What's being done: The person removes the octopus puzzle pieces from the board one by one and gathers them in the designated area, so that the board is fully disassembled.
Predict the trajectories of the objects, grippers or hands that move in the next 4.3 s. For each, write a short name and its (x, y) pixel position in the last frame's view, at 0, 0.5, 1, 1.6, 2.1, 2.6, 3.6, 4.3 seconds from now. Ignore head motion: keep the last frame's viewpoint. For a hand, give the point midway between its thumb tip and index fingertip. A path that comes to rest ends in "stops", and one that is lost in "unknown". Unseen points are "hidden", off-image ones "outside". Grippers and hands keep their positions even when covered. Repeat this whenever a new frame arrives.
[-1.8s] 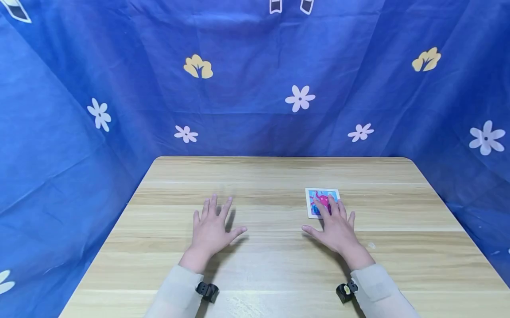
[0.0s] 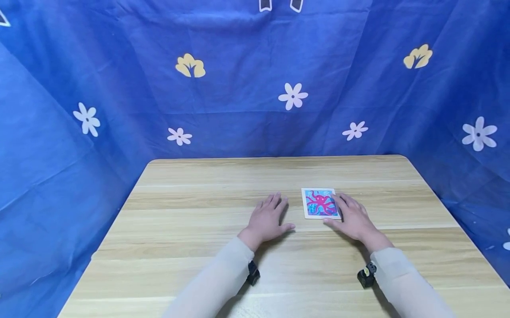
wooden octopus puzzle board: (321, 203) (321, 203) (321, 203) (320, 203) (314, 204) (303, 208) (285, 221) (281, 230)
left hand: (278, 212) (291, 210) (294, 209) (293, 209) (287, 211) (275, 215) (255, 230) (249, 239)
right hand: (316, 207) (320, 207) (321, 207) (320, 209) (315, 211) (304, 214) (286, 228) (283, 238)

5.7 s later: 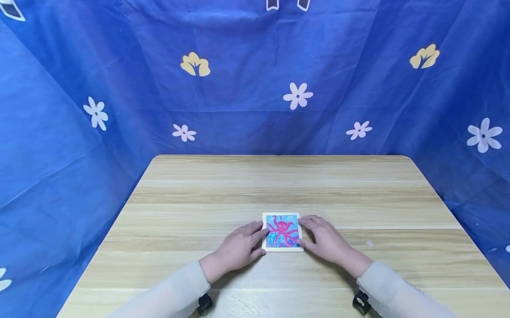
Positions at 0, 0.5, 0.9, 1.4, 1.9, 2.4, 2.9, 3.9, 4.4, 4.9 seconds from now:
blue corner puzzle piece with tentacle tip: (272, 221) (272, 221) (272, 221) (272, 221) (272, 221) (272, 221) (271, 220) (272, 220) (274, 218) (287, 213)
right hand: (285, 232) (276, 220) (262, 219) (256, 220) (255, 221) (255, 222) (254, 222) (255, 221) (260, 216) (274, 209)

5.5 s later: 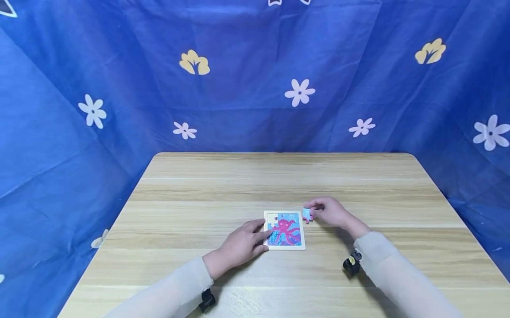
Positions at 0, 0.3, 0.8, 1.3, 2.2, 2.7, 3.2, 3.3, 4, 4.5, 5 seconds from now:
right hand: (295, 211) (298, 210) (301, 209) (298, 207) (274, 211) (265, 216) (262, 219) (262, 219) (265, 215) (270, 217) (276, 209)

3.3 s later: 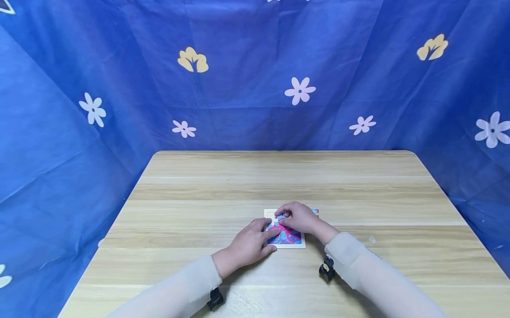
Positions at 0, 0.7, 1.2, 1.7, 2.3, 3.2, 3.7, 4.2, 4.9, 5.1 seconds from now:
blue and pink edge puzzle piece: (282, 217) (284, 216) (286, 218) (290, 212) (312, 206) (327, 211) (329, 214) stops
right hand: (264, 220) (267, 216) (271, 218) (278, 209) (300, 203) (317, 208) (319, 211) (319, 210) (302, 211) (294, 213)

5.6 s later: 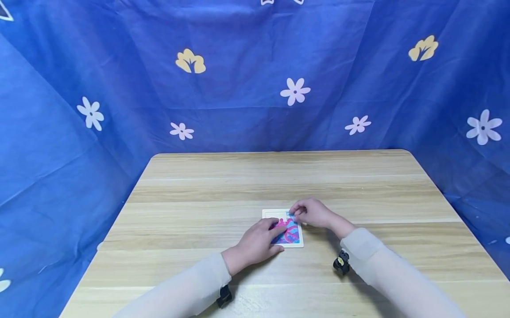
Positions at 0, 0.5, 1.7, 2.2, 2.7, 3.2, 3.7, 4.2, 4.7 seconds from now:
light blue corner puzzle piece: (292, 216) (290, 217) (291, 215) (305, 208) (323, 206) (337, 210) (345, 215) stops
right hand: (280, 217) (276, 220) (279, 213) (294, 206) (311, 204) (326, 208) (334, 213) (333, 213) (326, 207)

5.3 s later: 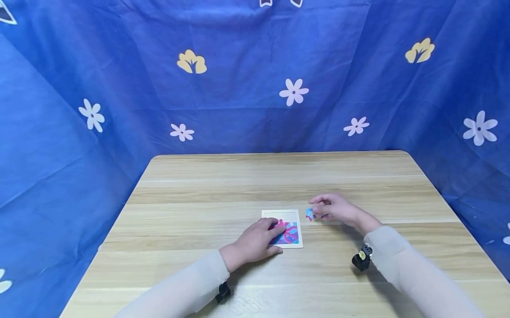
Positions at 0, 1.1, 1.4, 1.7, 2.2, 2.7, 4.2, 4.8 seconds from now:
pink and blue tentacle puzzle piece: hidden (271, 227) (271, 227) (271, 227) (271, 227) (272, 226) (308, 222) (311, 227)
left hand: (272, 239) (255, 247) stops
right hand: (300, 208) (266, 221) (264, 224) (264, 225) (263, 226) (264, 225) (299, 220) (302, 225)

